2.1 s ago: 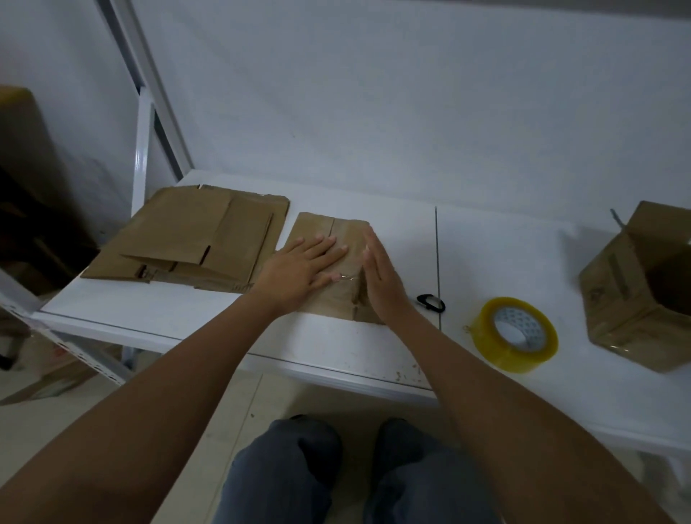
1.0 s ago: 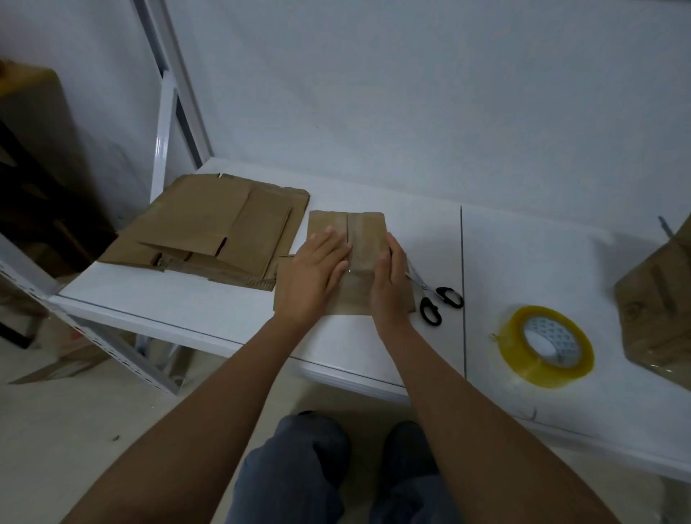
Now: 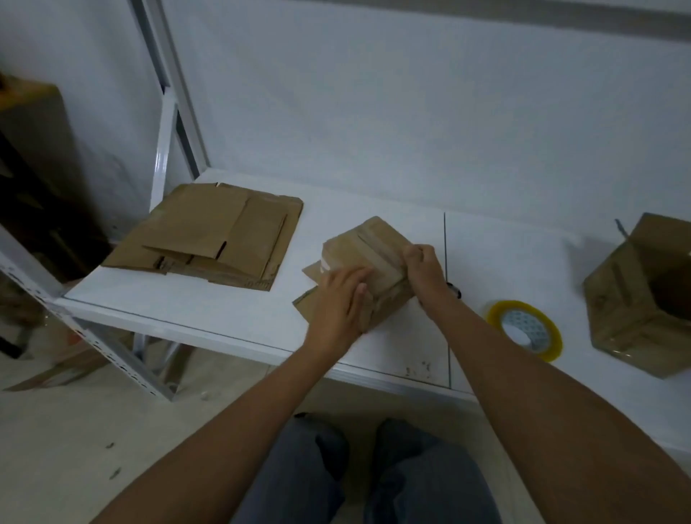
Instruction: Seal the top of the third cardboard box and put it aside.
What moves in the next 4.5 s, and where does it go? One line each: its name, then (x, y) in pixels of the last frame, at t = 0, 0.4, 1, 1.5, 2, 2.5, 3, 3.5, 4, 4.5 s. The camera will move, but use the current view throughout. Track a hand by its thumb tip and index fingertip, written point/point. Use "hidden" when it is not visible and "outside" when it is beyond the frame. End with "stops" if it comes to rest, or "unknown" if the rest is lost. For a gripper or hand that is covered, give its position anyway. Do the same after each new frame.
small taped cardboard box: (362, 270) (355, 307) (363, 313) (399, 298) (409, 306) stops
yellow tape roll: (524, 331) (524, 331) (524, 331) (527, 332) (502, 347) (477, 427) (462, 432) (446, 446) (432, 398) (501, 346)
left hand: (365, 276)/(368, 261) (356, 313)/(359, 262) (359, 331)/(362, 286) (423, 307)/(411, 276) (445, 320)/(448, 303) (436, 367)/(448, 381) (448, 414)/(437, 382) (404, 397)/(417, 409) (367, 363)/(372, 367) (326, 310)/(331, 306)
right hand: (409, 245)/(408, 248) (385, 260)/(384, 255) (408, 271)/(399, 256) (490, 331)/(497, 304) (519, 362)/(506, 334) (472, 458)/(491, 409) (455, 473)/(469, 413) (435, 480)/(453, 426) (421, 440)/(421, 369) (488, 374)/(482, 320)

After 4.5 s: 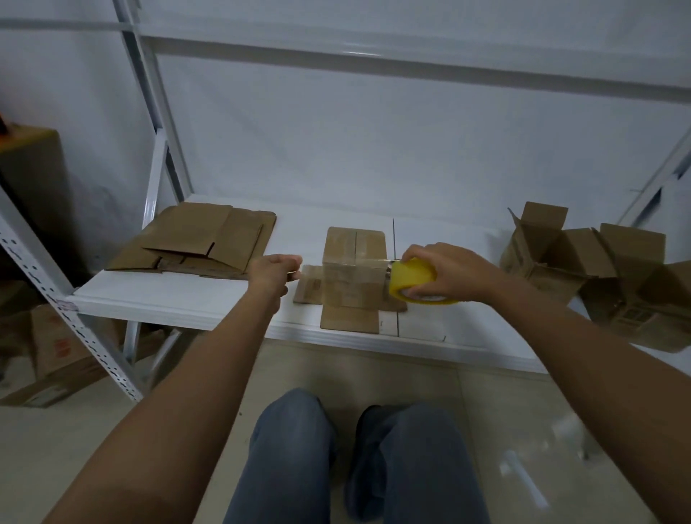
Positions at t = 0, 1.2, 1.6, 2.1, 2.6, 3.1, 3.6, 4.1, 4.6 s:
small taped cardboard box: (354, 272) (354, 272) (354, 272) (355, 266) (342, 254) (328, 252) (337, 253) (341, 246) (345, 247)
yellow tape roll: (419, 281) (419, 274) (414, 279) (413, 282) (393, 287) (365, 294) (340, 301) (334, 288) (335, 295)
left hand: (296, 265)/(300, 262) (295, 254)/(295, 255) (300, 261)/(301, 261) (317, 268)/(313, 266) (340, 252)/(339, 244) (349, 260)/(337, 242) (331, 257)/(337, 244) (329, 245)/(337, 233) (338, 252)/(337, 228)
right hand: (406, 292)/(401, 261) (406, 280)/(398, 255) (402, 283)/(386, 253) (401, 285)/(386, 257) (375, 287)/(364, 257) (358, 283)/(361, 255) (332, 291)/(342, 272) (323, 264)/(340, 258) (386, 266)/(389, 260)

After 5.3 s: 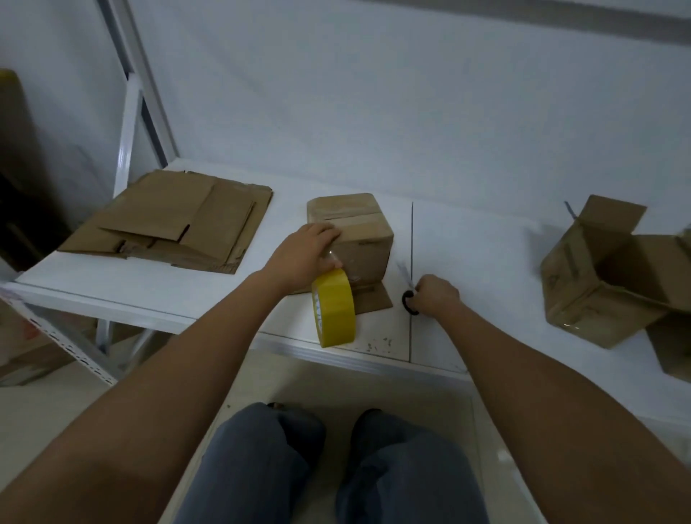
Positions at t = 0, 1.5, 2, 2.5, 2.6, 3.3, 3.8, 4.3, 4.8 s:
yellow tape roll: (334, 308) (316, 315) (310, 315) (316, 318) (313, 324) (350, 350) (364, 389) (353, 375) (378, 338)
black-handled scissors: (409, 292) (364, 265) (353, 262) (351, 271) (351, 276) (439, 328) (452, 338) stops
left hand: (343, 260)/(340, 223) (310, 271)/(315, 272) (305, 271)/(305, 272) (312, 272)/(312, 278) (313, 278)/(310, 283) (345, 316)/(355, 303) (366, 368)/(373, 343) (359, 374)/(336, 317) (381, 343)/(348, 294)
right hand: (408, 299)/(420, 293) (351, 274)/(360, 277) (344, 273)/(356, 276) (335, 279)/(355, 280) (336, 286)/(353, 287) (438, 341)/(450, 329) (387, 341)/(386, 338) (384, 342)/(382, 346) (407, 343)/(421, 300)

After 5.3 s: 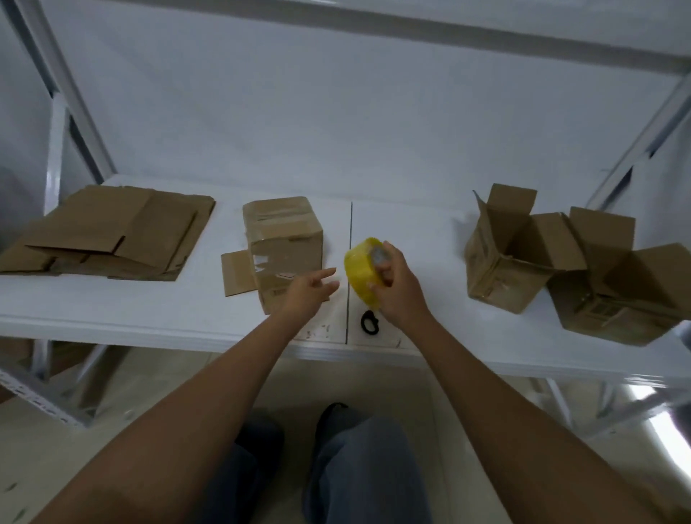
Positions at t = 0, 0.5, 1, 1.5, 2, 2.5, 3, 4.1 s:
small taped cardboard box: (283, 248) (282, 248) (278, 249) (277, 248) (256, 285) (251, 288) (255, 288) (268, 267)
yellow tape roll: (368, 271) (391, 264) stops
left hand: (337, 282)/(334, 269) (325, 299)/(325, 284) (247, 254)/(254, 229) (261, 258)/(269, 225) (251, 276)/(263, 263) (254, 289)/(260, 263) (257, 295)/(263, 259) (233, 266)/(221, 254)
right hand: (368, 279)/(383, 243) (382, 275)/(375, 257) (293, 234)/(290, 219) (277, 230)/(275, 220) (280, 243)/(270, 236) (260, 294)/(271, 259) (271, 298)/(273, 275) (297, 246)/(295, 249)

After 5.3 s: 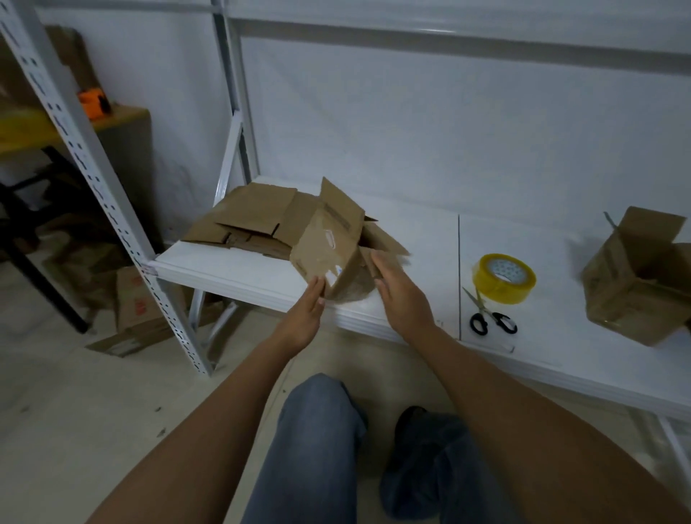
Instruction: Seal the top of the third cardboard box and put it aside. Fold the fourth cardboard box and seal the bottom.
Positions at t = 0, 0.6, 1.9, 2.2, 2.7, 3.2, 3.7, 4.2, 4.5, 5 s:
small taped cardboard box: (340, 243) (341, 257) (405, 250) (506, 213) (525, 229) (536, 228) stops
small folding cardboard box: (268, 213) (268, 213) (268, 213) (268, 213) (268, 213) (268, 213) (268, 213) (266, 226) (280, 237) (278, 240)
large flattened cardboard box: (254, 227) (254, 227) (254, 227) (254, 227) (254, 227) (254, 227) (254, 227) (262, 223) (272, 228) (275, 229)
left hand: (324, 296)/(322, 276) (335, 240)/(334, 217) (392, 232)/(371, 203) (511, 205)/(491, 170) (532, 214)/(513, 199) (523, 220)/(514, 218) (346, 243)/(346, 227) (306, 251)/(298, 238) (307, 253)/(307, 245) (296, 254)/(284, 236)
right hand: (376, 279)/(376, 248) (356, 253)/(360, 231) (469, 247)/(457, 227) (580, 221)/(574, 205) (575, 217)/(578, 217) (552, 220)/(575, 214) (405, 249)/(414, 229) (336, 257)/(340, 235) (335, 250)/(344, 235) (310, 226)/(323, 217)

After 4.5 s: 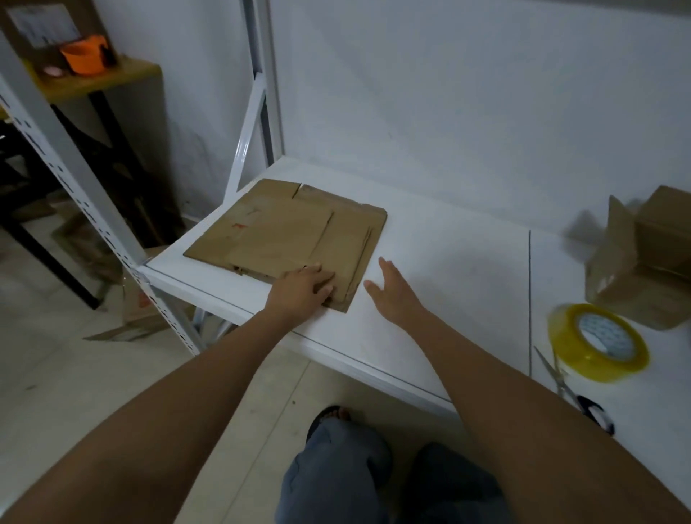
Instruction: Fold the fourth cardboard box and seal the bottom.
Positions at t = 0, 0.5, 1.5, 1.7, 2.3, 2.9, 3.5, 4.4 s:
small folding cardboard box: (300, 243) (298, 243) (389, 264) (424, 303) (434, 304) (428, 305) (443, 309) (441, 310)
left hand: (330, 282)/(331, 268) (316, 276)/(304, 249) (407, 284)/(405, 254) (452, 333)/(443, 296) (437, 323)/(454, 272) (439, 331)/(425, 274) (467, 339)/(446, 303) (449, 333)/(433, 328)
right hand: (366, 281)/(381, 258) (337, 238)/(354, 225) (424, 288)/(416, 278) (472, 351)/(468, 318) (493, 333)/(499, 291) (498, 342)/(527, 284) (515, 343)/(544, 288) (532, 341)/(559, 295)

